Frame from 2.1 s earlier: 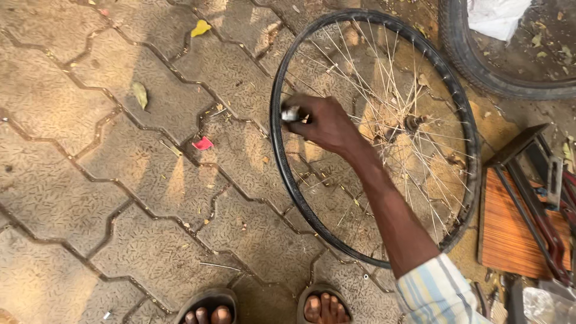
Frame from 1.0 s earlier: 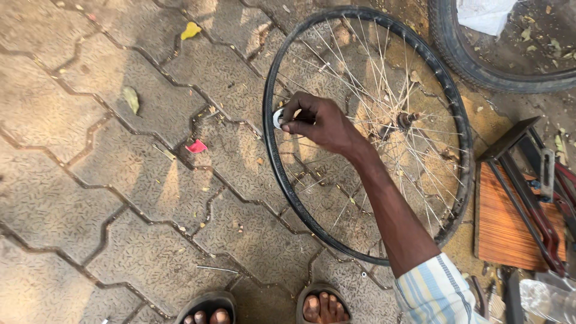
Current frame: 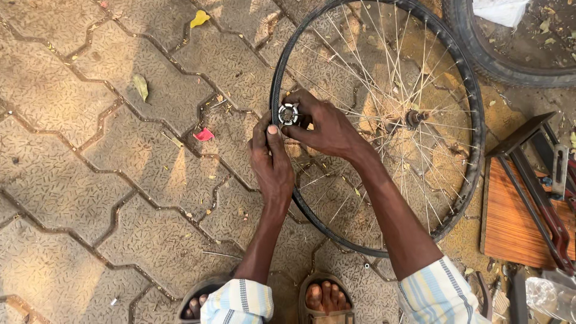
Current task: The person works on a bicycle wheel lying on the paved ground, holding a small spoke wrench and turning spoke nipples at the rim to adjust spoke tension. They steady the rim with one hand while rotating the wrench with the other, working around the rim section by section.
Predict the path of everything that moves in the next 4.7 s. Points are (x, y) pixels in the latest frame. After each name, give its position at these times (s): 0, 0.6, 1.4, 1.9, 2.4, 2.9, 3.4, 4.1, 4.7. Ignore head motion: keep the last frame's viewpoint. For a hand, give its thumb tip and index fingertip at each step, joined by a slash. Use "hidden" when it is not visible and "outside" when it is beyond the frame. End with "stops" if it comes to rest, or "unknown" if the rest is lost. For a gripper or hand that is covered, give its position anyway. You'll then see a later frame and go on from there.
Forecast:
small round silver spoke wrench: (288, 114) (304, 109) (290, 113) (289, 118) (287, 118) (287, 119) (290, 120) (300, 122) (292, 105)
left hand: (272, 129)/(269, 115) (273, 110)/(270, 93) (274, 126)/(270, 110) (274, 130)/(269, 116) (274, 132)/(270, 118) (273, 131)/(270, 115) (275, 131)/(270, 115) (278, 118)/(268, 102) (283, 117)/(276, 96)
right hand: (288, 131)/(287, 105) (295, 124)/(301, 100) (284, 117)/(291, 105) (292, 124)/(296, 115) (288, 127)/(290, 118) (284, 126)/(286, 115) (287, 120)/(293, 108) (294, 132)/(298, 117) (288, 112)/(288, 102)

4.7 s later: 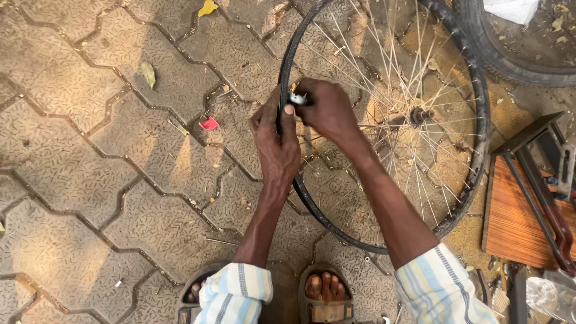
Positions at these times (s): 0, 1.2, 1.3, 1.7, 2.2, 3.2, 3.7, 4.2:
left hand: (288, 108)/(281, 88) (284, 113)/(274, 97) (284, 113)/(275, 97) (276, 111)/(275, 97) (277, 111)/(276, 95) (277, 113)/(277, 98) (280, 112)/(278, 97) (279, 102)/(279, 87)
right hand: (293, 105)/(293, 95) (292, 112)/(296, 105) (292, 114)/(295, 106) (286, 114)/(289, 102) (288, 111)/(293, 93) (285, 111)/(289, 99) (292, 120)/(297, 111) (304, 108)/(299, 91)

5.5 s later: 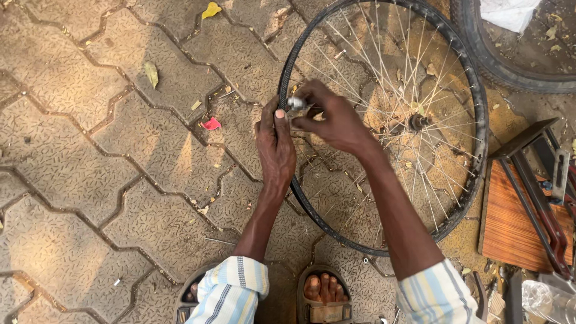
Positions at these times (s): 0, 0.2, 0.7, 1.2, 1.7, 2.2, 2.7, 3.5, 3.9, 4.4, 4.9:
small round silver spoke wrench: (296, 103) (297, 107) (296, 107) (295, 107) (298, 116) (299, 106) (295, 105) (295, 109) stops
left hand: (279, 104)/(278, 89) (279, 107)/(279, 92) (278, 106)/(280, 99) (278, 111)/(281, 104) (279, 107)/(281, 99) (280, 105)/(279, 92) (280, 106)/(278, 94) (277, 111)/(279, 98) (277, 112)/(278, 100) stops
right hand: (280, 110)/(288, 96) (294, 109)/(301, 105) (291, 114)/(297, 102) (285, 114)/(291, 100) (297, 131)/(300, 118) (298, 115)/(292, 93) (286, 112)/(291, 93) (288, 114)/(287, 95) (288, 113)/(292, 100) (292, 120)/(296, 112) (290, 121)/(292, 109)

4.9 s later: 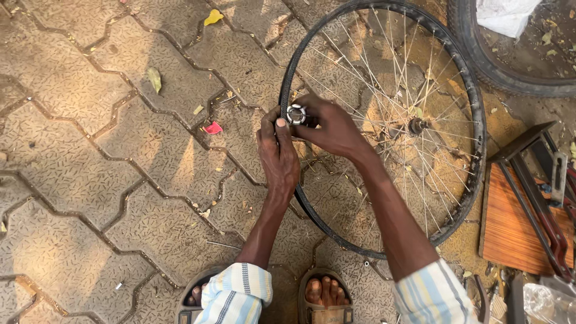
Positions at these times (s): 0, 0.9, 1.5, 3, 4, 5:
small round silver spoke wrench: (296, 114) (298, 118) (292, 111) (296, 120) (297, 121) (300, 137)
right hand: (291, 125)/(292, 113) (290, 128)/(295, 117) (294, 119)/(290, 101) (293, 126)/(298, 119) (295, 126)/(301, 113) (302, 145)/(304, 138)

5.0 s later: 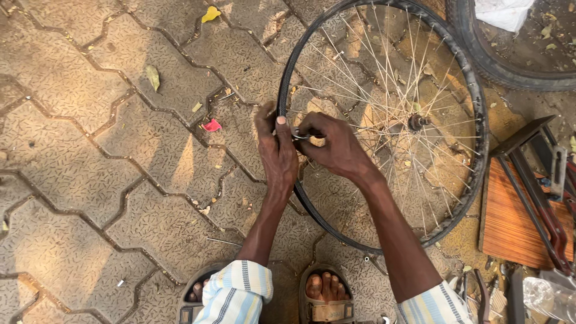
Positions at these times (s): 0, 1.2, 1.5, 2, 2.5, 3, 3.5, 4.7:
small round silver spoke wrench: (299, 134) (295, 114) (295, 113) (297, 114) (295, 116) (296, 112) (296, 115) (296, 119)
left hand: (278, 117)/(272, 103) (280, 120)/(278, 107) stops
right hand: (301, 141)/(303, 135) (291, 122)/(295, 111) (293, 124)/(294, 114) (292, 124)/(297, 109) (292, 124)/(297, 115) (288, 123)/(292, 113) (294, 123)/(298, 115) (297, 133)/(302, 121)

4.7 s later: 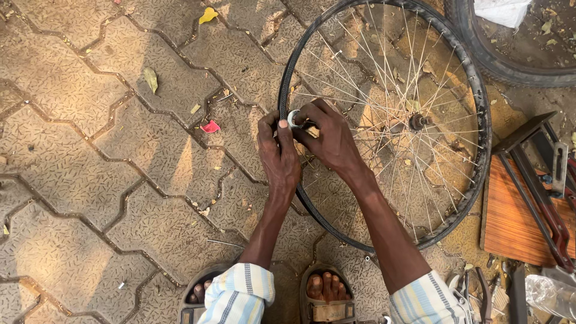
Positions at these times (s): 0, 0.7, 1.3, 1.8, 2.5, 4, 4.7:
right hand: (297, 133)/(301, 121) (299, 114)/(299, 106) (286, 120)/(290, 103) (301, 117)/(301, 108) (292, 120)/(298, 107) (297, 132)/(302, 120) (293, 124)/(297, 115)

